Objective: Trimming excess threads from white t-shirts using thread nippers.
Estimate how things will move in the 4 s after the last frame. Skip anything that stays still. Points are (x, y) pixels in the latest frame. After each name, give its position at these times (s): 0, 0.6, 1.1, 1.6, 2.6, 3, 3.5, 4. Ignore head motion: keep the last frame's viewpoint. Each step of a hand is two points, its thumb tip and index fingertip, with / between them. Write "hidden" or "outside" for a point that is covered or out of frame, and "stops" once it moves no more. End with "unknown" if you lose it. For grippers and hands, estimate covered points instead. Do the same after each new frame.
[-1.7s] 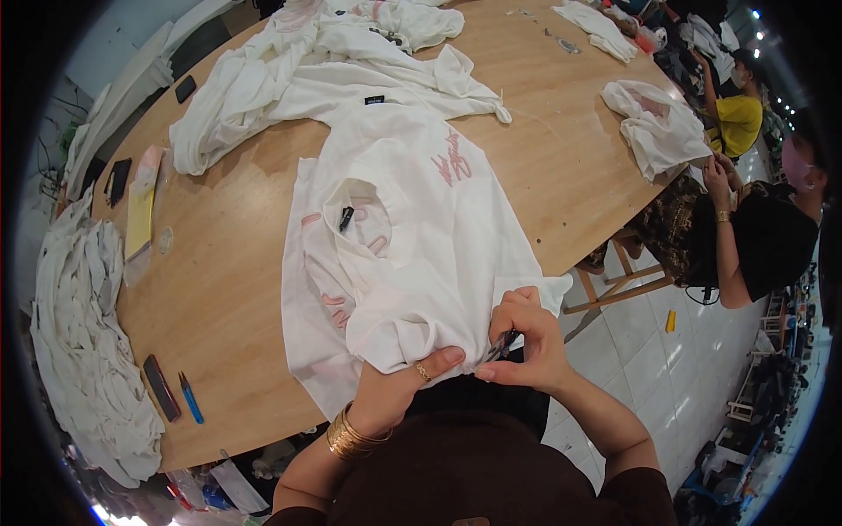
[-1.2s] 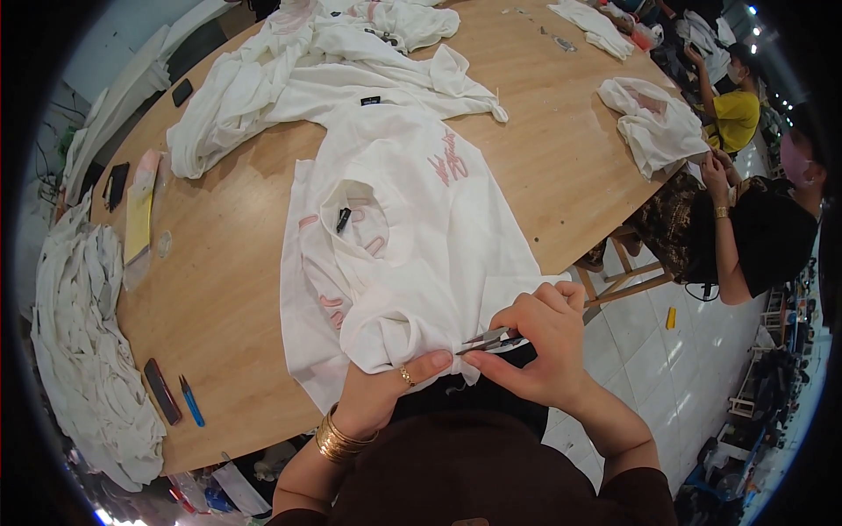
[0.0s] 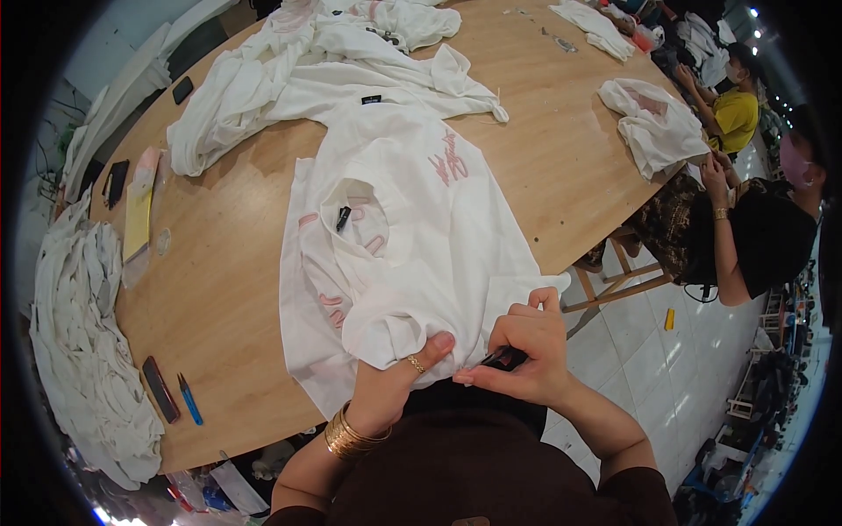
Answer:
blue-handled thread nippers: (497, 360) (492, 334) (486, 341) (494, 346) (498, 338) (502, 337) (499, 310) (491, 338)
left hand: (443, 337)/(436, 320) (425, 340)/(413, 317) (427, 344)/(415, 324) (426, 344)/(416, 330) (432, 352)/(412, 313) (422, 345)/(401, 309) (406, 330)/(405, 294) (414, 316)/(409, 294)
right hand: (456, 378)/(506, 359) (467, 347)/(500, 330) (468, 349)/(499, 337) (469, 357)/(500, 338) (473, 357)/(487, 316) (476, 356)/(488, 314) (458, 327)/(468, 308) (462, 347)/(476, 320)

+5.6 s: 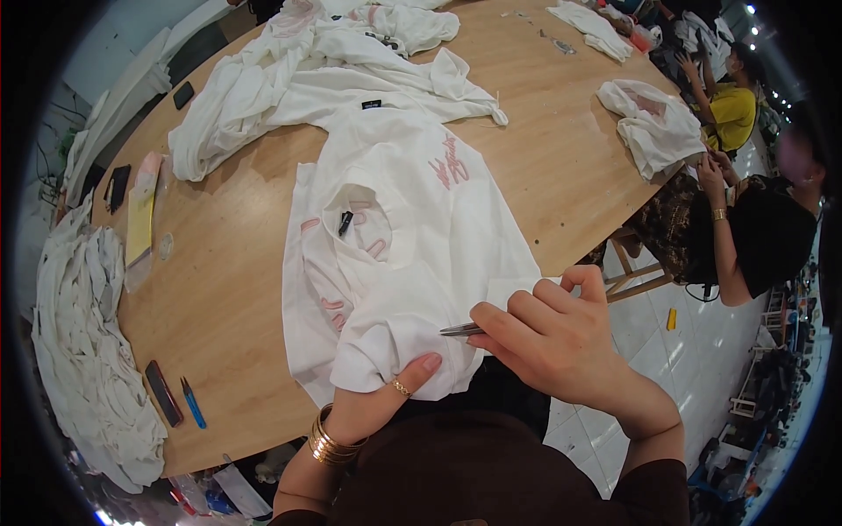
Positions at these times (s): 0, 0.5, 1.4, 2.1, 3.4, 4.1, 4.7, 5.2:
blue-handled thread nippers: (476, 329) (476, 332) (475, 333) (479, 346) (485, 339) (490, 338) (485, 325) (488, 353)
left hand: (434, 357)/(423, 331) (431, 348)/(425, 328) (425, 342)/(427, 339) (426, 337)/(418, 324) (435, 346)/(430, 328) (431, 346)/(423, 322) (448, 360)/(435, 326) (443, 364)/(429, 327)
right hand: (488, 336)/(498, 318) (488, 338)/(497, 324) (470, 345)/(486, 326) (480, 358)/(493, 337) (492, 350)/(507, 335) (480, 350)/(497, 328) (452, 342)/(483, 345) (463, 329)/(481, 347)

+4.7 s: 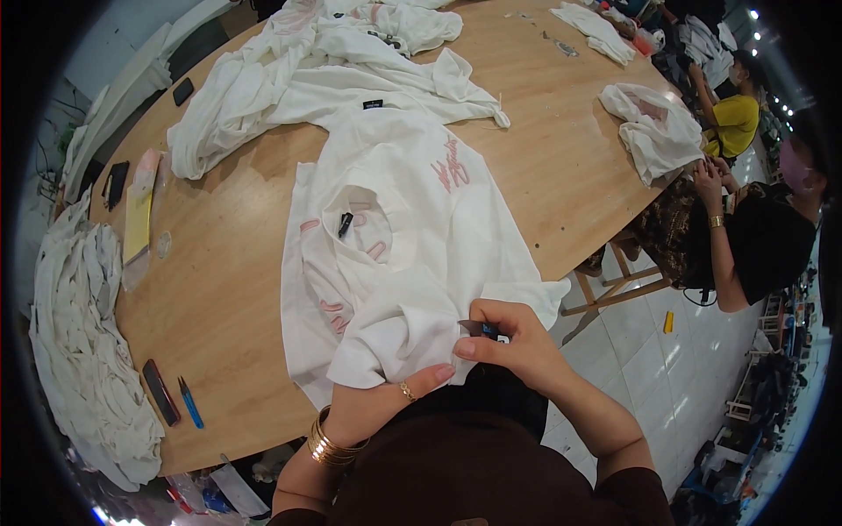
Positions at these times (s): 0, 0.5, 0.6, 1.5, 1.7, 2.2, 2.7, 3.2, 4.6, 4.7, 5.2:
blue-handled thread nippers: (485, 331) (488, 359) (491, 359) (564, 304) (551, 313) (486, 366) (481, 405) (473, 412) (467, 320) (462, 322) (459, 327)
left hand: (449, 366)/(436, 332) (443, 370)/(430, 333) (445, 373)/(429, 335) (423, 362)/(400, 317) (414, 355)/(390, 308) (408, 345)/(418, 310) (382, 333)/(401, 303) (386, 332)/(373, 304) (394, 334)/(392, 313) (400, 339)/(396, 320) (409, 347)/(409, 329)
right hand: (453, 348)/(483, 350) (465, 335)/(482, 353) (466, 335)/(482, 353) (557, 292)/(567, 319) (525, 327)/(548, 325) (467, 363)/(470, 347) (475, 386)/(469, 381) (467, 393)/(460, 387) (459, 338)/(461, 290) (459, 337)/(460, 294) (462, 342)/(456, 310)

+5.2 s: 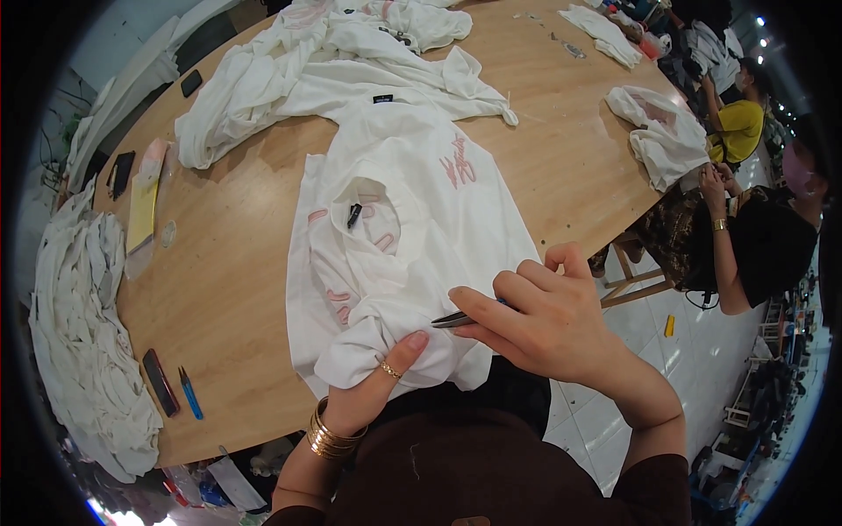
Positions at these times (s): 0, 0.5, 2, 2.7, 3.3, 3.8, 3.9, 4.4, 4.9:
blue-handled thread nippers: (468, 316) (472, 318) (478, 330) (479, 327) (488, 327) (507, 331) (527, 322) (513, 321) (511, 334)
left hand: (418, 335)/(418, 318) (422, 338)/(422, 325) (412, 323)/(412, 312) (418, 327)/(415, 312) (423, 332)/(422, 320) (419, 326)/(416, 307) (411, 322)/(405, 300) (420, 332)/(414, 304) (382, 314)/(376, 281)
right hand: (470, 332)/(466, 298) (476, 326)/(477, 305) (483, 338)/(498, 321) (482, 336)/(487, 317) (463, 360)/(491, 326) (468, 366)/(509, 342) (489, 352)/(525, 335) (468, 337)/(479, 317) (460, 347)/(475, 338)

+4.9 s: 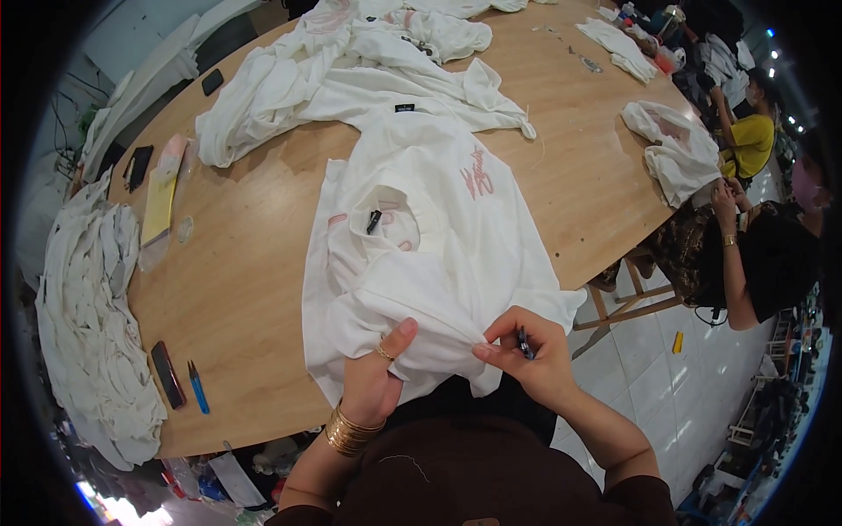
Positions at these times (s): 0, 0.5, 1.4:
left hand: (399, 318)/(394, 286) (381, 311)/(407, 290) (412, 330)/(409, 296)
right hand: (474, 354)/(489, 345) (485, 354)/(493, 352) (489, 363)/(498, 359)

